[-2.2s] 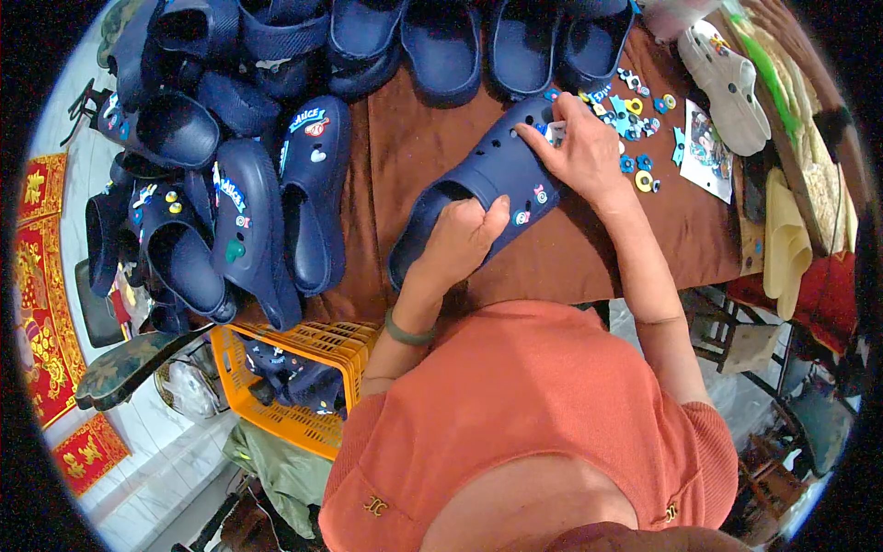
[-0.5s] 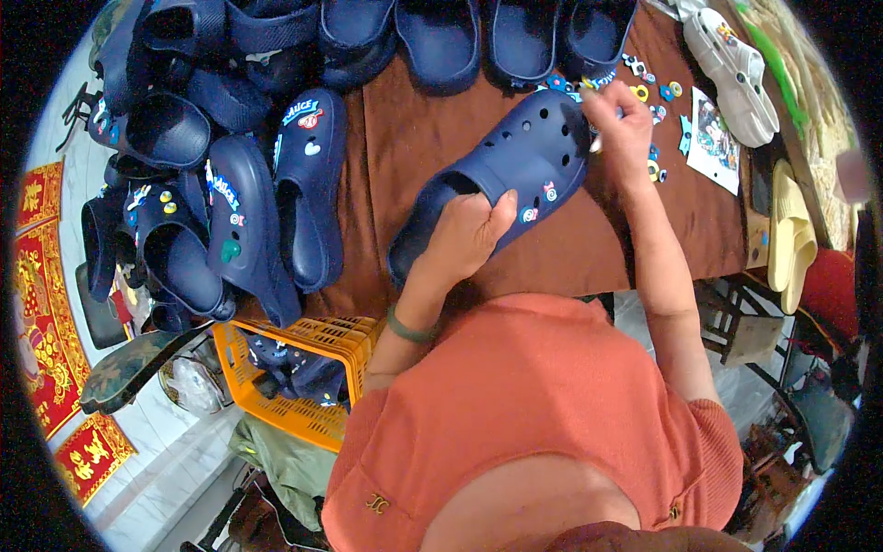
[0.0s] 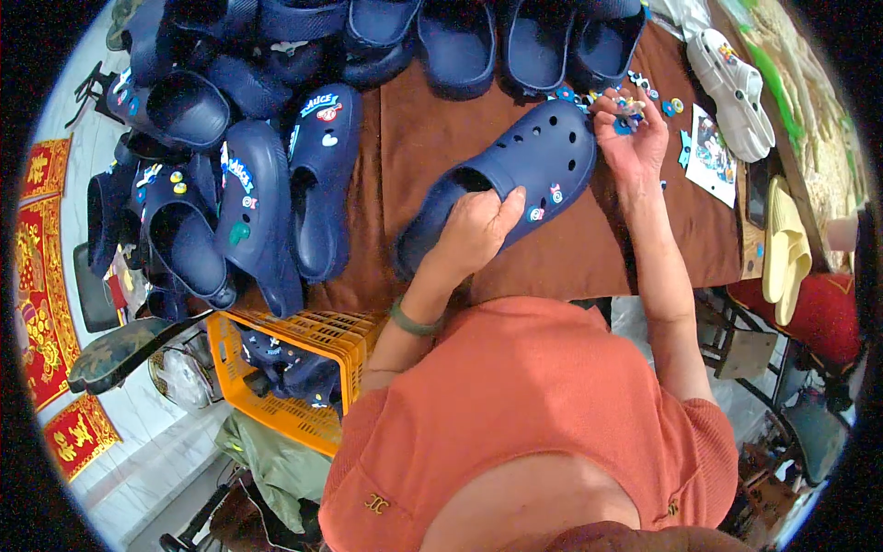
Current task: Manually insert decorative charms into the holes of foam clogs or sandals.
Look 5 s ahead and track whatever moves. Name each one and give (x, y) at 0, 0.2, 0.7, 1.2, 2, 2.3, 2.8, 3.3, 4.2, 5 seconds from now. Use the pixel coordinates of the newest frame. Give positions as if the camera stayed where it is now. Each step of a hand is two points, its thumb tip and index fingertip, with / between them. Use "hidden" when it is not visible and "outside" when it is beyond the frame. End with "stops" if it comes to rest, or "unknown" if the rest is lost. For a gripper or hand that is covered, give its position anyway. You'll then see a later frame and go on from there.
navy foam clog: (499, 177) (499, 180) (501, 176) (498, 177) (500, 177) (502, 175) (499, 176) (491, 171) (491, 169) (478, 166)
white cartoon character charm: (628, 110) (630, 110) (627, 135) (625, 135) (627, 136) (626, 139) (632, 136) hidden hidden hidden
small round pink and blue charm: (556, 195) (559, 193) (556, 191) (557, 193) (559, 196) (559, 198) (557, 192) (552, 184) (550, 179) (544, 134)
small round pink and blue charm: (535, 214) (538, 214) (536, 212) (538, 215) (539, 217) (537, 218) (536, 213) (533, 206) (532, 204) (515, 199)
left hand: (520, 194)/(506, 216) (521, 192)/(501, 215) (520, 195)/(499, 216) (517, 203)/(521, 190) (524, 203)/(510, 215) (521, 199)/(513, 210) (513, 186)/(521, 190) (510, 176)/(521, 186) (510, 172)/(528, 170) (493, 164)/(511, 170)
right hand: (643, 93)/(629, 93) (645, 95)/(629, 91) (627, 89)/(616, 82) (623, 89)/(615, 85) (625, 91)/(614, 85) (626, 91)/(613, 88) (626, 87)/(618, 91) (560, 216)/(549, 147) (553, 192)/(546, 158) (553, 126)/(544, 129)

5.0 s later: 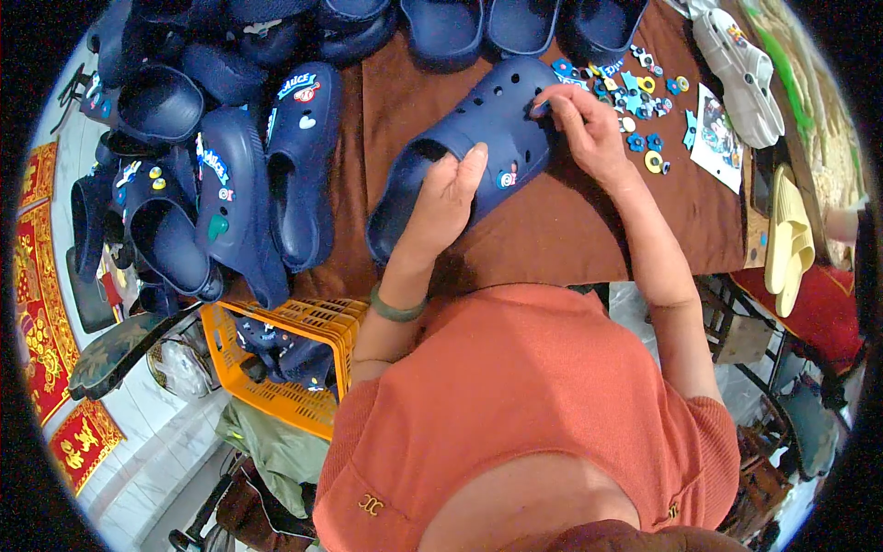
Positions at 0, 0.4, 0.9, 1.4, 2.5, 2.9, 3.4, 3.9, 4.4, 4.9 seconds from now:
small round pink and blue charm: (538, 109) (564, 111) (596, 115) stops
left hand: (482, 143)/(503, 148) (481, 146)/(487, 159) (478, 145)/(481, 178) (479, 146)/(481, 178) (483, 149)/(486, 182) (484, 154)/(490, 182) (480, 149)/(483, 189) (480, 163)/(477, 179) (481, 160)/(482, 177) (477, 155)/(487, 175)
right hand: (548, 101)/(538, 104) (563, 91)/(552, 102) (501, 192)/(525, 161) (498, 183)/(504, 157) (501, 190)/(513, 163) (507, 190)/(516, 166) (506, 195)/(519, 172) (515, 196)/(515, 182) (519, 199)/(511, 186) (517, 206)/(514, 188)

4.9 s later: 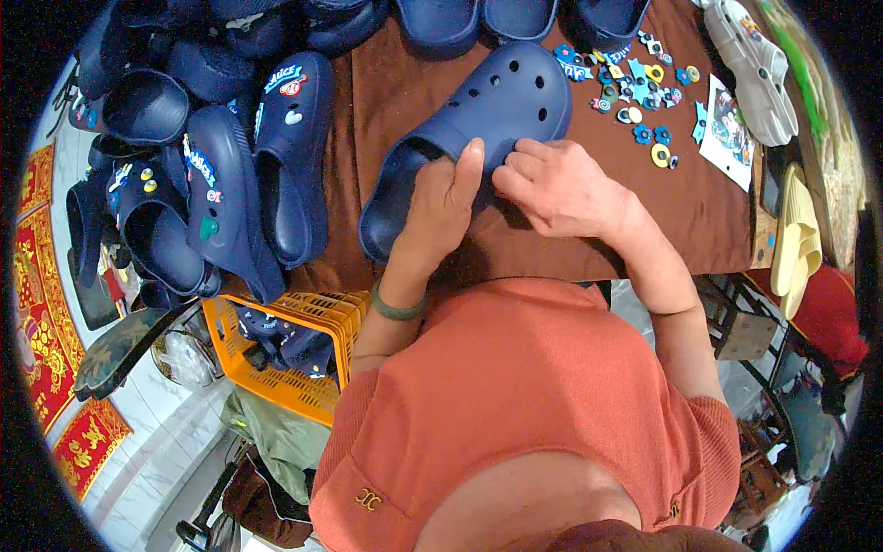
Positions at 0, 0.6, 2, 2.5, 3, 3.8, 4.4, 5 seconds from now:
navy foam clog: (465, 137) (464, 138) (461, 136) (461, 136) (461, 139) (444, 134) stops
left hand: (472, 147)/(483, 167) (479, 145)/(486, 157) (495, 161)/(511, 135) (489, 164)/(503, 171) (484, 166)/(489, 155) (468, 147)/(469, 159) (480, 151)/(481, 149) (479, 145)/(478, 150)
right hand: (514, 201)/(510, 182) (524, 196)/(526, 190) (494, 192)/(512, 161) (491, 192)/(506, 155) (496, 185)/(497, 154) (475, 189)/(489, 164) (484, 185)/(499, 169) (489, 188)/(504, 179)

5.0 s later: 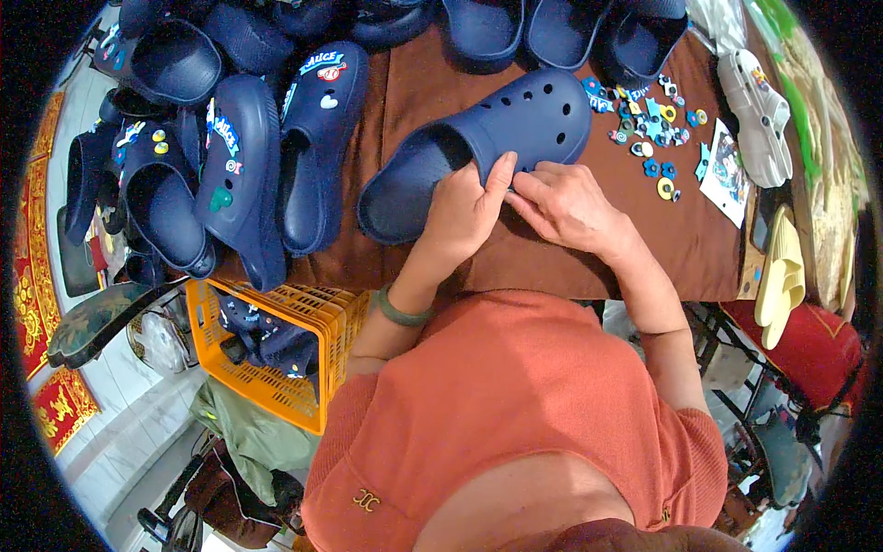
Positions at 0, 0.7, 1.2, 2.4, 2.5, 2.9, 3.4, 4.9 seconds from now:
white cartoon character charm: hidden hidden (556, 233) (673, 145) (655, 150) (635, 163) (609, 179) (600, 118)
small round pink and blue charm: (510, 190) (525, 201) (536, 210) (677, 120) (656, 124) (641, 123) (622, 122) (616, 184)
left hand: (509, 158)/(502, 164) (510, 157)/(503, 169) (508, 160)/(502, 168) (476, 148)/(495, 158) (503, 166)/(510, 150) (511, 174)/(515, 152) (510, 178)/(515, 155) (501, 182)/(505, 160)
right hand: (512, 200)/(526, 194) (510, 200)/(529, 206) (514, 174)/(522, 199) (691, 99)/(684, 101) (663, 98)/(651, 98) (598, 162)/(585, 173) (622, 113)/(601, 105) (600, 126)/(603, 109)

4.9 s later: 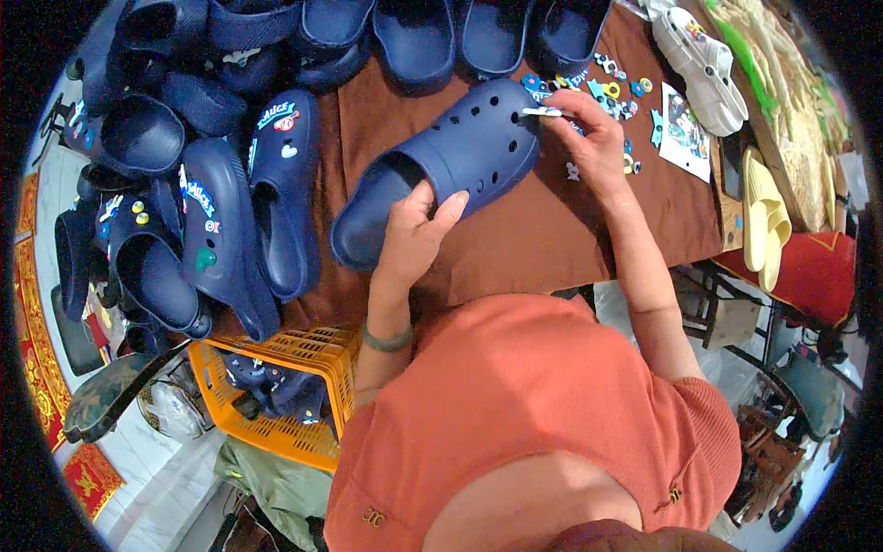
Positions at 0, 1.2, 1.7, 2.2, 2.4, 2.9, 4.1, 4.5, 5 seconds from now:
navy foam clog: (439, 163) (433, 164) (423, 178) (427, 178) (429, 176) (419, 183) (420, 160) (428, 156) (415, 179)
white cartoon character charm: (544, 112) (508, 116) (495, 141) (486, 140) (492, 141) (497, 132) (507, 113) (516, 112) (507, 129)
left hand: (461, 195)/(462, 173) (459, 195)/(455, 185) (424, 202)/(422, 192) (387, 190)/(378, 205) (395, 191)/(387, 204) (417, 186)/(404, 206) (422, 236)/(365, 216) (426, 240)/(373, 220) (423, 240)/(385, 234)
right hand: (545, 119)/(545, 102) (516, 127)/(517, 86) (496, 155)/(495, 118) (486, 154)/(489, 118) (490, 155)/(493, 119) (495, 141)/(495, 110) (514, 114)/(500, 88) (522, 112)/(507, 84) (509, 133)/(502, 94)

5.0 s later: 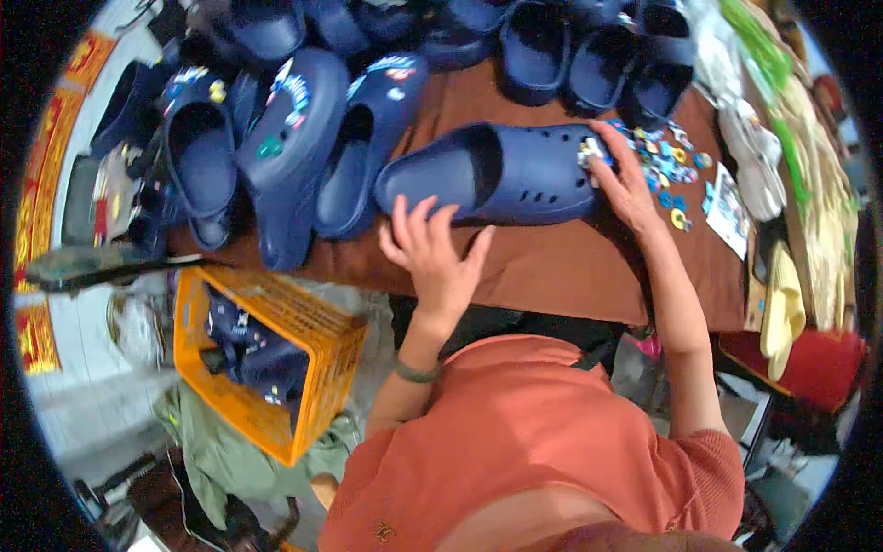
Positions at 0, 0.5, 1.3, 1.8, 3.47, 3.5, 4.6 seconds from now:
navy foam clog: (494, 174) (520, 226) stops
white cartoon character charm: (590, 156) (615, 237) (610, 241) (613, 241) (609, 239) (608, 238) (614, 242)
blue flower charm: (665, 200) (665, 200) (641, 175) (599, 195) (590, 207) stops
left hand: (484, 230)/(453, 207) (486, 264)/(469, 252) (494, 208)/(485, 213) stops
right hand: (591, 159)/(594, 125) (660, 156)/(663, 156) (636, 183)/(635, 160) (609, 200)/(606, 188) (652, 136)/(647, 135) (666, 127)/(661, 126) (628, 182)/(628, 166)

